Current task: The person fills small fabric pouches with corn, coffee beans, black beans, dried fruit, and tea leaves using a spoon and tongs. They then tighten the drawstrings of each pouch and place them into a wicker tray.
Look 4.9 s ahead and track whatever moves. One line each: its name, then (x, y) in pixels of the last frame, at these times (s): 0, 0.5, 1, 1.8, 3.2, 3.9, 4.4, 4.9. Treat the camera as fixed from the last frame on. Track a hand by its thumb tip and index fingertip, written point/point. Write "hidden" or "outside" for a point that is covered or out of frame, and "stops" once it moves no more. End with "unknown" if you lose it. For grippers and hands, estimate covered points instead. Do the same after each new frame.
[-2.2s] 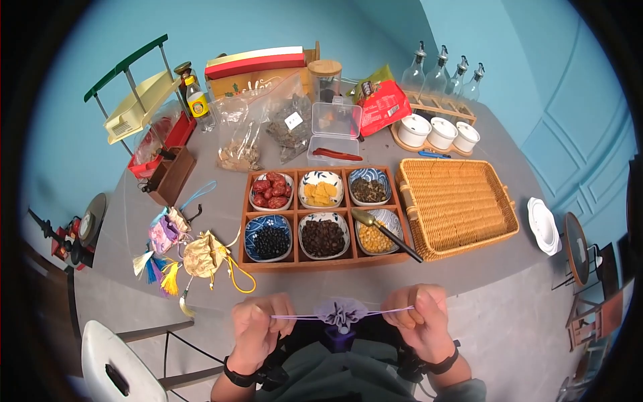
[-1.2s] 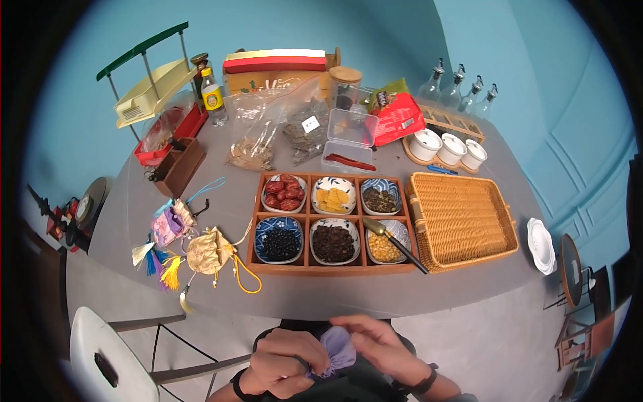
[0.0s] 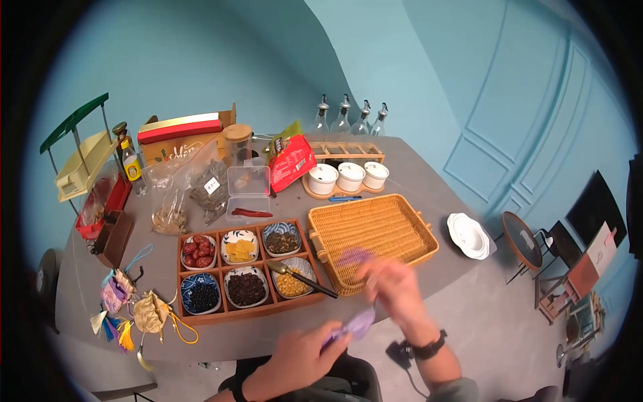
purple drawstring pouch with purple tassel: (356, 326) (357, 239) (353, 249) (348, 263) stops
gold drawstring pouch with yellow tassel: (151, 313) (151, 313) (151, 313) (151, 313) (152, 313) (128, 329) (247, 358) (243, 367)
left hand: (350, 343)/(342, 332) (356, 234)/(341, 235) (373, 263)/(371, 266) (363, 281)/(366, 277) (149, 335)/(141, 311) (115, 334)/(126, 330) (237, 365)/(243, 364) (236, 369)/(238, 367)
right hand: (373, 274)/(361, 263) (401, 243)/(401, 240) (352, 207)/(348, 214) (328, 219)/(319, 217) (193, 361)/(184, 350) (210, 370)/(202, 364) (243, 376)/(241, 355) (259, 373)/(249, 360)

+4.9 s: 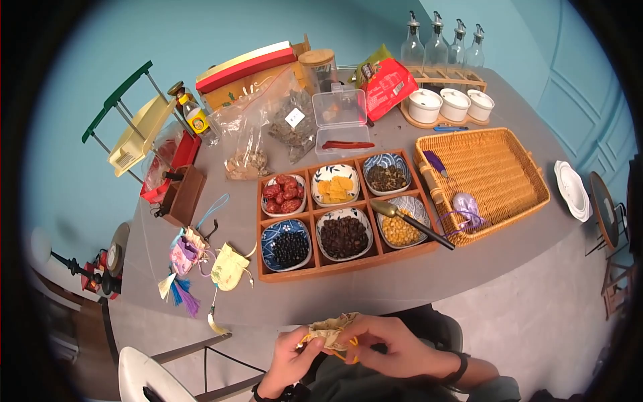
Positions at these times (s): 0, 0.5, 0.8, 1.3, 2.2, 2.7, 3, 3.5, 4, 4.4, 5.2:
gold drawstring pouch with yellow tassel: (330, 333) (336, 351) (336, 349) (333, 338) (330, 312) (332, 314) (331, 316) (324, 315) (328, 314) (335, 312) (336, 310)
left hand: (321, 338)/(323, 334) (317, 340)/(321, 340) (322, 337)/(328, 331) (356, 354)/(332, 295) (341, 322)/(341, 292) (342, 319)/(343, 293) (343, 316)/(342, 291) (341, 321)/(333, 290) (340, 320)/(339, 291) (344, 320)/(333, 293) (341, 319)/(333, 291)
right hand: (351, 350)/(341, 334) (371, 330)/(356, 321) (346, 350)/(343, 332) (343, 345)/(338, 336) (335, 340)/(327, 322) (342, 338)/(335, 325) (334, 346)/(334, 331) (344, 341)/(322, 324) (348, 337)/(323, 321) (430, 241)/(431, 227) (427, 245)/(426, 238)

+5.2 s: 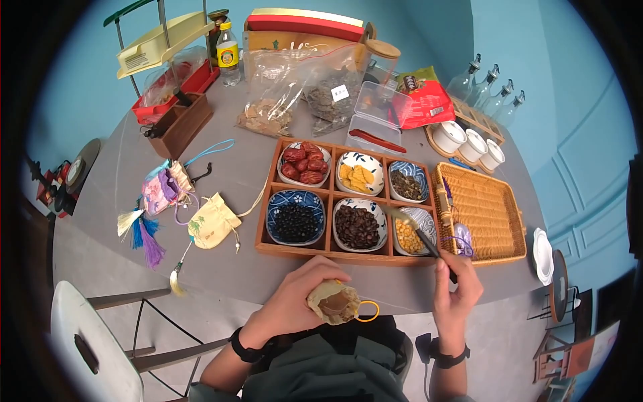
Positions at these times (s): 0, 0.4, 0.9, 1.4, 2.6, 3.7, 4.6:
brass scoop with black handle: (420, 235) (385, 231) (384, 231) (390, 231) (378, 307) (397, 237) (387, 234)
right hand: (444, 259)/(446, 252) (409, 247)/(410, 242) (404, 240)/(406, 234) (418, 237)/(414, 233) (411, 320)/(416, 311) (409, 265)/(411, 253) (413, 242)/(409, 239)

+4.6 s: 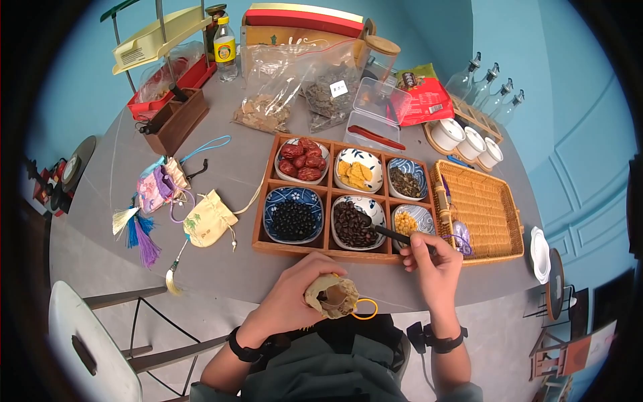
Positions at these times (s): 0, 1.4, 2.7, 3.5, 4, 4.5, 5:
brass scoop with black handle: (386, 232) (408, 253) (420, 273) (387, 252) (386, 241) (388, 237) (396, 237)
right hand: (413, 240)/(408, 237) (457, 259)/(444, 253) (436, 311)/(450, 297) (395, 277)/(399, 266) (409, 253)/(407, 250) (423, 244)/(414, 241) (436, 246)/(426, 242)

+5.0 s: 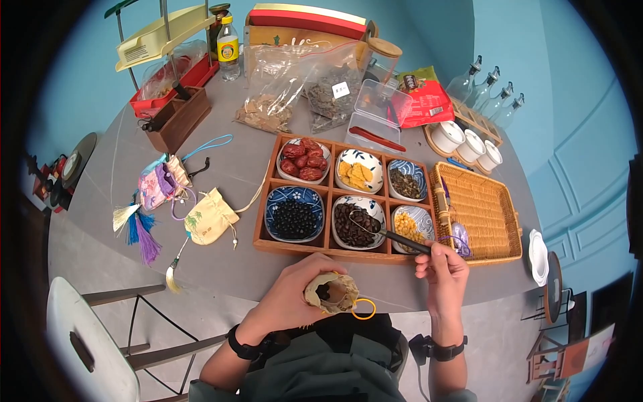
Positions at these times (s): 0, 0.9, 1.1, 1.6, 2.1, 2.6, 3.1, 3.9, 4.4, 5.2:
gold drawstring pouch with yellow tassel: (332, 292) (330, 290) (328, 291) (333, 292) (330, 293) (333, 294) (331, 295) (329, 295) (321, 298) (349, 302)
brass scoop with black handle: (396, 237) (401, 266) (389, 295) (378, 305) (386, 309) (399, 224) (385, 229) stops
left hand: (345, 310)/(343, 274) (347, 308)/(341, 272) (345, 308)/(341, 270) (342, 305)/(345, 272) (342, 308)/(345, 274) (346, 312)/(345, 277) (345, 311)/(346, 276) (339, 311)/(345, 274) (321, 318)/(347, 259) (335, 303)/(330, 298)
right hand: (435, 247)/(425, 242) (455, 274)/(443, 268) (453, 297)/(439, 293) (405, 332)/(412, 319) (419, 340)/(427, 335) (430, 254)/(433, 241) (412, 253)/(415, 241) (416, 248)/(419, 238) (417, 272)/(426, 257) (372, 297)/(375, 292)

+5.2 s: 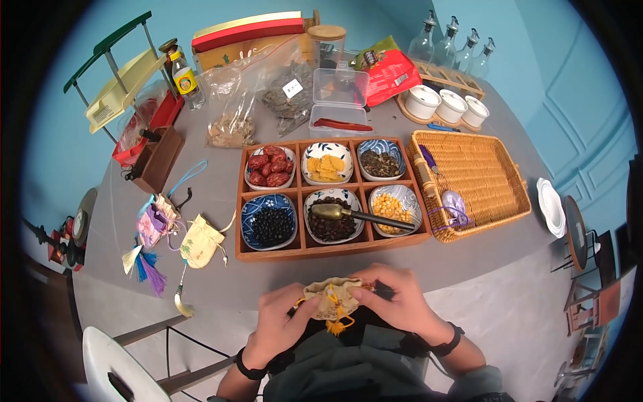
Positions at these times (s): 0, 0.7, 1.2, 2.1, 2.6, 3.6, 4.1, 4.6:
gold drawstring pouch with yellow tassel: (333, 298) (328, 305) (323, 296) (350, 321) (362, 303) (502, 185) (458, 162) (460, 161)
left hand: (321, 302)/(316, 297) (282, 298)/(282, 324) (246, 284)/(272, 312) (352, 332)/(339, 329) (333, 332)/(323, 318) (477, 260)/(486, 250) (484, 254)/(485, 235) (481, 280)/(481, 267)
right hand: (353, 291)/(357, 284) (374, 283)/(376, 308) (391, 278)/(386, 304) (338, 344)/(338, 297) (372, 318)/(362, 275) (501, 178)/(500, 155) (463, 162)/(468, 145) (468, 188)/(473, 179)

